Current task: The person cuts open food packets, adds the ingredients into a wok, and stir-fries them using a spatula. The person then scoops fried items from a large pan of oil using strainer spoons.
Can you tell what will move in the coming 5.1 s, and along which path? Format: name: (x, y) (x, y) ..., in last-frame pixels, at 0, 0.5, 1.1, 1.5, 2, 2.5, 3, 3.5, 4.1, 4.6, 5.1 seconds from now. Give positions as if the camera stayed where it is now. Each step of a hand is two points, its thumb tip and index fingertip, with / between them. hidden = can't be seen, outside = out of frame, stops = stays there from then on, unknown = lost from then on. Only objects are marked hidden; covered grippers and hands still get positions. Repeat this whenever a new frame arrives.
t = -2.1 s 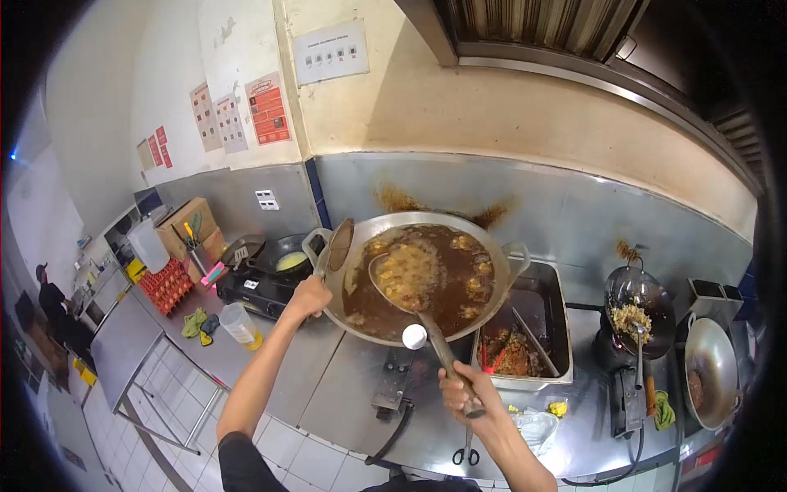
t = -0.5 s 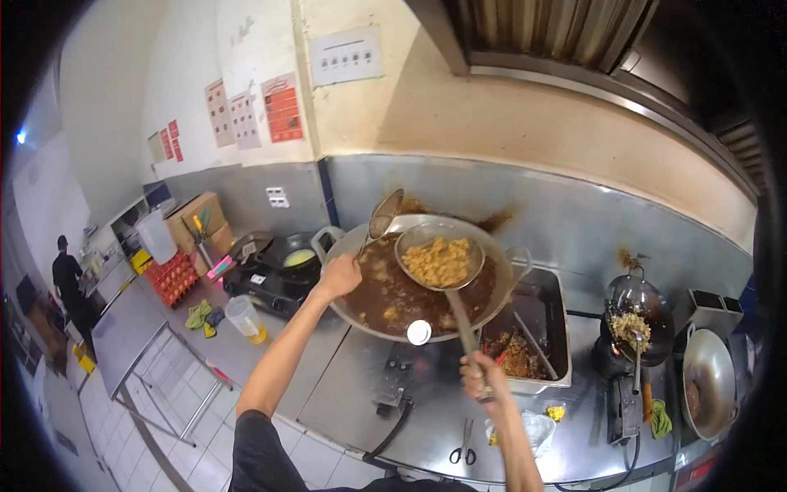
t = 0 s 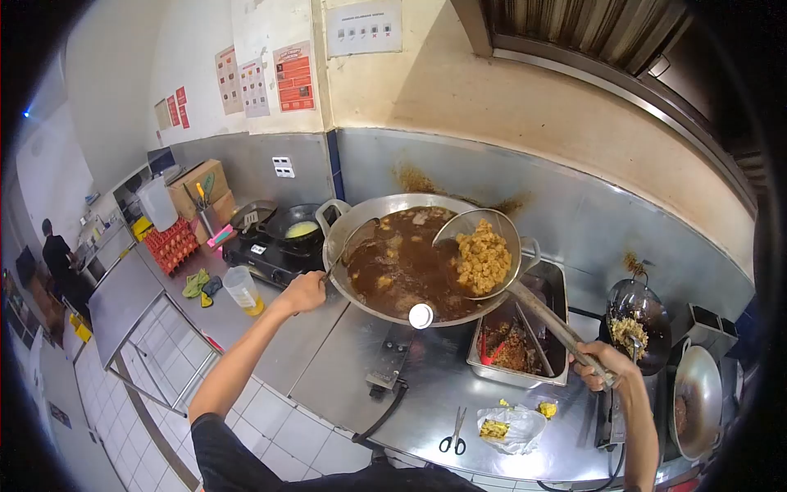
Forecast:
large strainer spoon with thick handle: (497, 276) (446, 293) (424, 280) (443, 273) (468, 283) (470, 274) (470, 281) (453, 276) (479, 240) (500, 257) (494, 265)
small fine-mesh skimmer: (358, 241) (352, 253) (371, 219) (372, 215) (432, 205) (456, 224) (473, 244) (400, 216) (378, 233) (426, 258) (437, 286)
batch of golden fried pieces: (482, 258) (432, 276) (416, 257) (434, 249) (465, 256) (468, 253) (470, 264) (446, 253) (466, 213) (486, 232) (483, 238)
left hand: (321, 283)/(325, 281) (326, 306)/(330, 299) (343, 282)/(344, 268) (360, 254)/(362, 262) (409, 237)/(410, 242) (412, 241)/(415, 239) (422, 264)/(429, 257) (350, 267)/(355, 253) (351, 265)/(357, 264) (378, 286)/(387, 279) (361, 305)/(375, 302)
right hand: (581, 346)/(574, 361) (532, 349)/(524, 368) (473, 337)/(461, 348) (476, 333)/(464, 342) (499, 353)/(487, 363) (498, 342)/(486, 349) (490, 351)/(477, 359) (473, 374)/(465, 383) (508, 342)/(507, 335) (526, 355)/(524, 350) (519, 365)/(516, 361)

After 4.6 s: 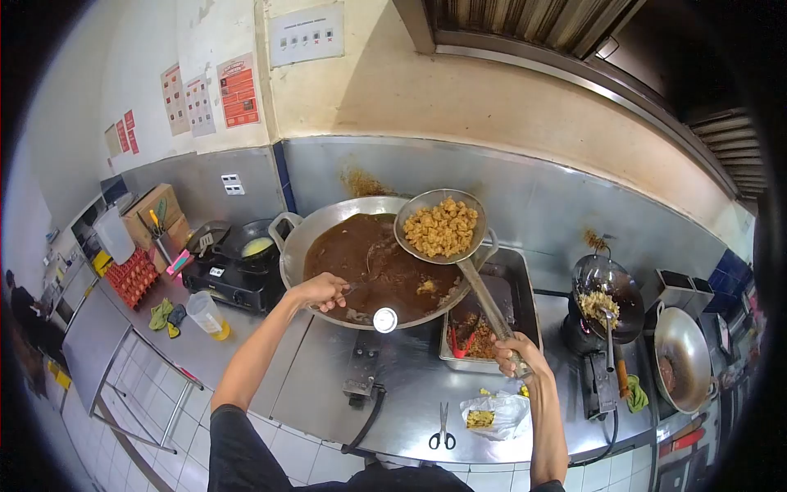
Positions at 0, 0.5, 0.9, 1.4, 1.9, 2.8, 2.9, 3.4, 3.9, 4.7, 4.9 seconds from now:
large strainer spoon with thick handle: (457, 251) (453, 259) (454, 257) (450, 261) (445, 272) (445, 271) (444, 274) (437, 276) stops
small fine-mesh skimmer: (384, 261) (398, 287) (393, 296) (355, 276) (356, 215) (405, 188) (398, 181) (311, 220) (344, 266) (335, 280) (327, 273)
batch of golden fried pieces: (440, 228) (438, 234) (441, 232) (439, 235) (434, 244) (435, 242) (435, 245) (426, 247) stops
left hand: (339, 294)/(347, 286) (324, 316)/(338, 311) (301, 330)/(317, 324) (301, 326)/(312, 318) (323, 274)/(329, 264) (364, 260)/(366, 243) (358, 257)/(360, 241) (287, 266)/(286, 259) (299, 298)/(308, 292) (272, 335)/(286, 324) (271, 333)/(283, 320)
right hand: (499, 343)/(495, 339) (493, 354)/(490, 350) (484, 359)/(481, 355) (476, 366)/(475, 360) (474, 389)/(470, 382) (476, 385)/(470, 378) (474, 389)/(468, 381) (469, 399)/(463, 390) (462, 395)/(457, 388) stops

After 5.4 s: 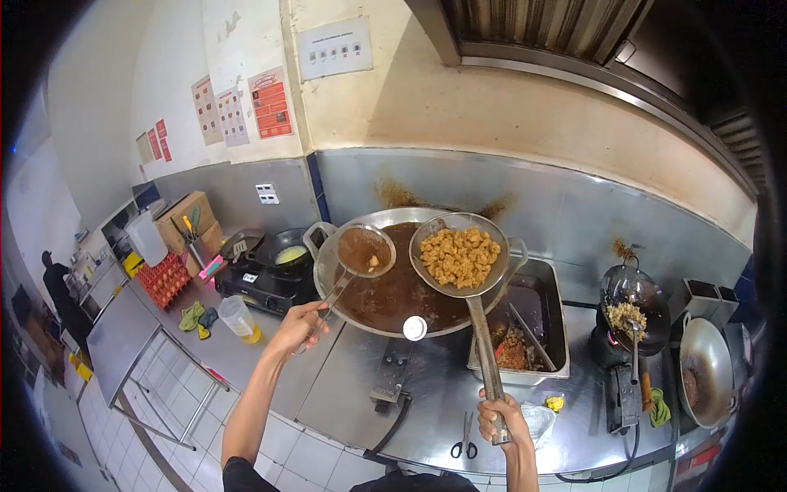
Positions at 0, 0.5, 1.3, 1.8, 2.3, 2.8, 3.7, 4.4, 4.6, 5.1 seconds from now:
large strainer spoon with thick handle: (470, 284) (473, 285) (466, 283) (464, 283) (462, 283) (465, 257) hidden (587, 311) (582, 325) (581, 337)
small fine-mesh skimmer: (364, 252) (431, 204) (359, 262) (409, 296) (414, 299) (374, 271) (343, 251) (367, 283) (371, 273) (357, 267)
batch of golden fried pieces: (459, 256) (465, 256) (457, 254) (456, 253) (454, 254) (453, 225) hidden (584, 284) (580, 299) (580, 308)
left hand: (317, 316)/(327, 304) (386, 266)/(391, 254) (349, 283)/(355, 284) (365, 308)/(379, 304) (334, 325)/(350, 321) (309, 334)/(324, 323) (305, 329)/(314, 318) (335, 369)/(340, 355) (336, 342)/(342, 329) (322, 349)/(329, 339)

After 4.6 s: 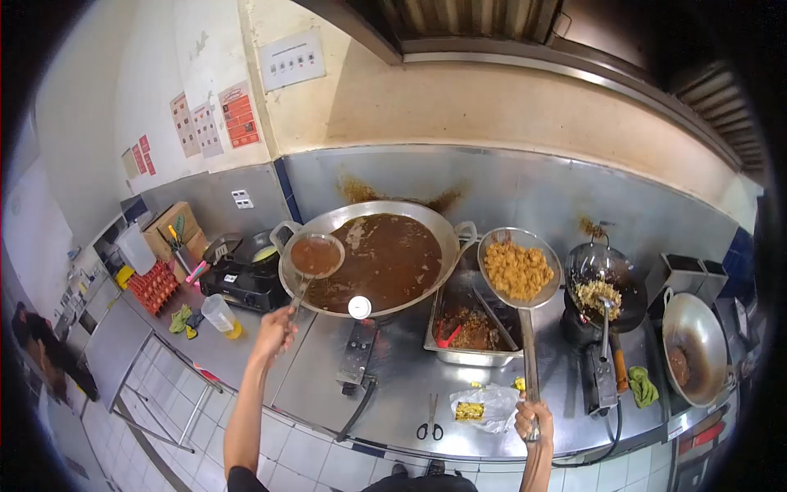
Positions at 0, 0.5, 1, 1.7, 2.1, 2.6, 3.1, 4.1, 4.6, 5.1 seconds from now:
large strainer spoon with thick handle: (523, 296) (523, 309) (543, 281) (548, 290) (524, 297) (489, 302) (485, 302) (493, 308) stops
small fine-mesh skimmer: (315, 257) (303, 252) (410, 231) (497, 333) (464, 249) (348, 234) (386, 241) (341, 250) (392, 253) (417, 245)
batch of golden fried pieces: (518, 271) (518, 279) (537, 256) (542, 268) (516, 276) (482, 281) (480, 279) (486, 286) stops
left hand: (286, 319)/(293, 308) (274, 325)/(282, 317) (388, 356)/(389, 339) (461, 409)/(458, 393) (424, 361)/(422, 342) (333, 266)/(338, 263) (345, 275)/(353, 273) (327, 280)/(331, 284) (363, 275)/(368, 279) (381, 268)/(387, 272)
right hand: (528, 401)/(524, 394) (520, 419)/(518, 411) (562, 378)/(557, 374) (566, 372)/(562, 368) (545, 378)/(540, 375) (507, 393)/(503, 387) (500, 390)/(496, 384) (507, 395)/(502, 388) stops

